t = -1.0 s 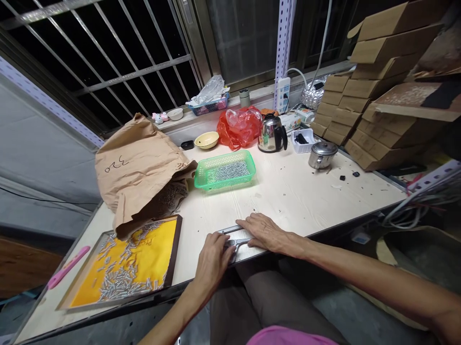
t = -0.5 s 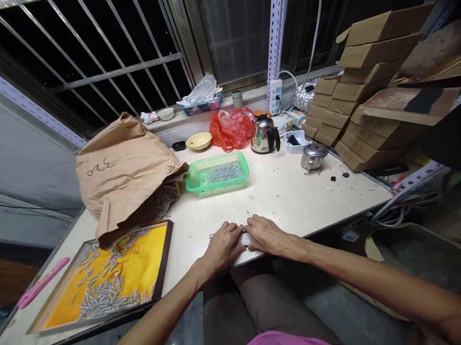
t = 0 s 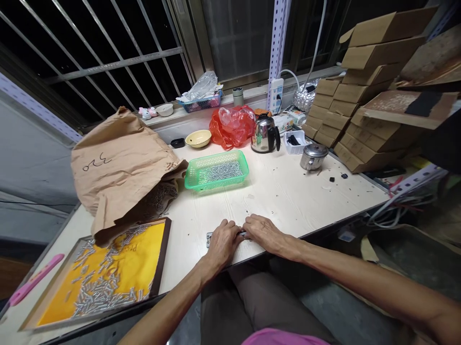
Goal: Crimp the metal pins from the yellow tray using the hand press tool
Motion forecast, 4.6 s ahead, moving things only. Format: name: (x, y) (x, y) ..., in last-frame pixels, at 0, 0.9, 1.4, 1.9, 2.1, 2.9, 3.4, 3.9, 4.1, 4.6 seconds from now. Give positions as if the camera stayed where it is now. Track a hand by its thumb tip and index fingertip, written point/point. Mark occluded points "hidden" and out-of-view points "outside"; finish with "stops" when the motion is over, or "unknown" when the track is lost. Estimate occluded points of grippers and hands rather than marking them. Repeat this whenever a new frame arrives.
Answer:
silver hand press pliers: (241, 234) (223, 253) (216, 261) (216, 261) (216, 261) (216, 261) (220, 250) (225, 244) stops
left hand: (244, 235)/(242, 234) (242, 289)/(248, 279) (103, 269)/(106, 265) unknown
right hand: (245, 234)/(246, 232) (214, 263)/(217, 264) (208, 224)/(208, 227) (220, 210)/(218, 204) (221, 221)/(218, 217) (244, 250)/(239, 249) (248, 247)/(243, 248) (248, 240)/(248, 245) stops

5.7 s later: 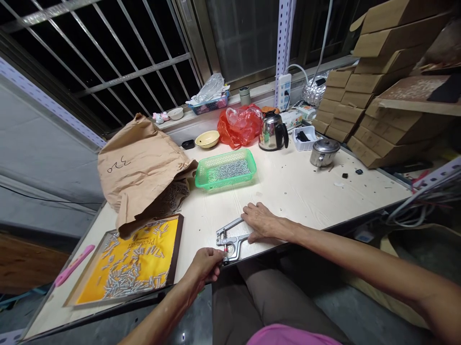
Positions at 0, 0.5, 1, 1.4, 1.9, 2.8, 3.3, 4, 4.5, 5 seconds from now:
silver hand press pliers: (235, 240) (244, 232) (248, 234) (248, 233) (234, 237) (232, 254) (233, 247) (236, 244) stops
left hand: (229, 249)/(222, 260) (244, 241)/(244, 220) (252, 237)/(251, 238) (254, 236)/(252, 235) (258, 243)/(263, 237) (151, 268)/(157, 269) (158, 266)/(163, 269) (162, 248)/(165, 249) (227, 251)/(224, 255) (231, 248)/(226, 256)
right hand: (248, 242)/(247, 223) (254, 241)/(250, 223) (254, 237)/(257, 234) (253, 235)/(257, 232) (249, 210)/(251, 210) (216, 229)/(219, 233) (239, 216)/(238, 214) (250, 236)/(253, 244) (251, 241)/(248, 241) (251, 241)/(249, 241)

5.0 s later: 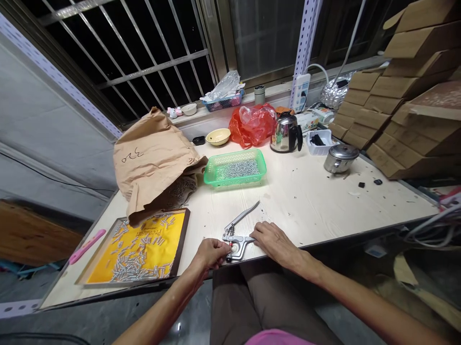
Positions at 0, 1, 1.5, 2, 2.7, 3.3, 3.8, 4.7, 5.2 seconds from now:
silver hand press pliers: (241, 240) (241, 239) (247, 234) (254, 233) (236, 247) (237, 246) (235, 231) (235, 246) (236, 242)
left hand: (237, 246)/(230, 254) (238, 249)/(228, 258) (247, 245)/(247, 235) (255, 239)/(255, 232) (205, 236)/(208, 228) (184, 246)/(187, 248) (202, 252)/(202, 255) unknown
right hand: (256, 241)/(255, 242) (257, 244)/(251, 218) (258, 242)/(257, 228) (262, 239)/(260, 232) (263, 253)/(254, 232) (264, 245)/(257, 237) (227, 262)/(223, 262) (240, 177)/(233, 171) (255, 214)/(255, 216)

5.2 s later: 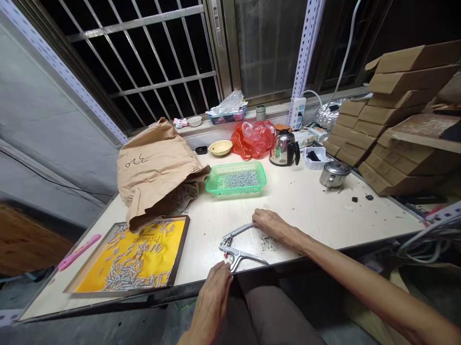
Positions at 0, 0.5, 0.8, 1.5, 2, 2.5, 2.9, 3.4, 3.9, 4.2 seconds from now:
silver hand press pliers: (237, 251) (237, 251) (237, 251) (237, 251) (237, 250) (237, 251) (238, 251) (248, 246) (253, 241) (253, 238)
left hand: (231, 282)/(237, 274) (225, 252)/(224, 259) (227, 254)/(225, 263) (231, 256)/(220, 267) (228, 261)/(220, 267) (226, 262)/(219, 268) (227, 259)/(219, 270) (246, 256)/(249, 234) (253, 248)/(256, 237) (254, 240)/(252, 240)
right hand: (255, 223)/(256, 226) (253, 254)/(255, 252) (257, 258)/(255, 257) (257, 256)/(255, 257) (252, 261)/(248, 228) (250, 261)/(243, 227) (250, 258)/(243, 235) (256, 260)/(250, 229) (260, 250)/(259, 240) (258, 239)/(259, 239)

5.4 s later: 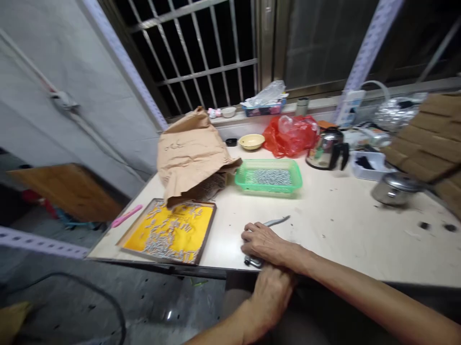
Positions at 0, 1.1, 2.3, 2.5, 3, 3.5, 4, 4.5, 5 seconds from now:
silver hand press pliers: (261, 244) (256, 240) (266, 239) (266, 239) (267, 239) (266, 240) (274, 238) (280, 239) (281, 241)
left hand: (293, 284)/(302, 272) (191, 227)/(191, 230) (261, 244)/(250, 253) (262, 244)/(250, 253) (261, 247)/(251, 255) (260, 246)/(249, 257) (273, 246)/(278, 229) (284, 245)/(285, 241) (284, 251)/(288, 242)
right hand: (248, 252)/(251, 255) (267, 246)/(266, 240) (283, 242)/(282, 246) (283, 243)/(281, 246) (280, 250)/(273, 213) (279, 247)/(280, 227) (285, 249)/(284, 233) (287, 246)/(288, 239) (288, 250)/(291, 239)

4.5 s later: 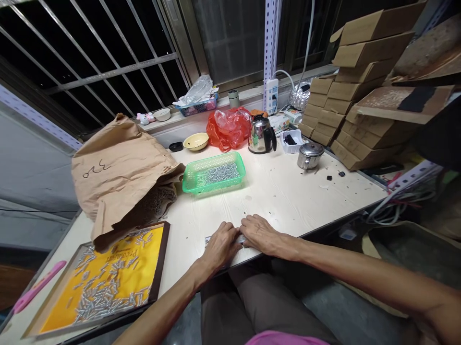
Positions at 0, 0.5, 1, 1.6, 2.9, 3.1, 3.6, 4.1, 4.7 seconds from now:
silver hand press pliers: (237, 237) (238, 239) (221, 251) (223, 256) (216, 257) (217, 256) (221, 252) stops
small metal pin: hidden hidden hidden hidden hidden hidden (194, 270) (211, 261) (211, 263)
left hand: (240, 242)/(241, 237) (241, 248)/(243, 237) (258, 269)/(257, 252) (213, 310)/(218, 292) (146, 284)/(151, 287) (139, 280)/(144, 279) (194, 266)/(194, 266) (214, 256)/(211, 264) (218, 261)/(208, 269)
right hand: (244, 242)/(244, 234) (244, 246)/(246, 233) (237, 217)/(241, 218) (206, 263)/(210, 264) (221, 233)/(216, 228) (238, 261)/(233, 258) (240, 251)/(238, 254) (241, 248)/(238, 250) (242, 248)/(238, 250)

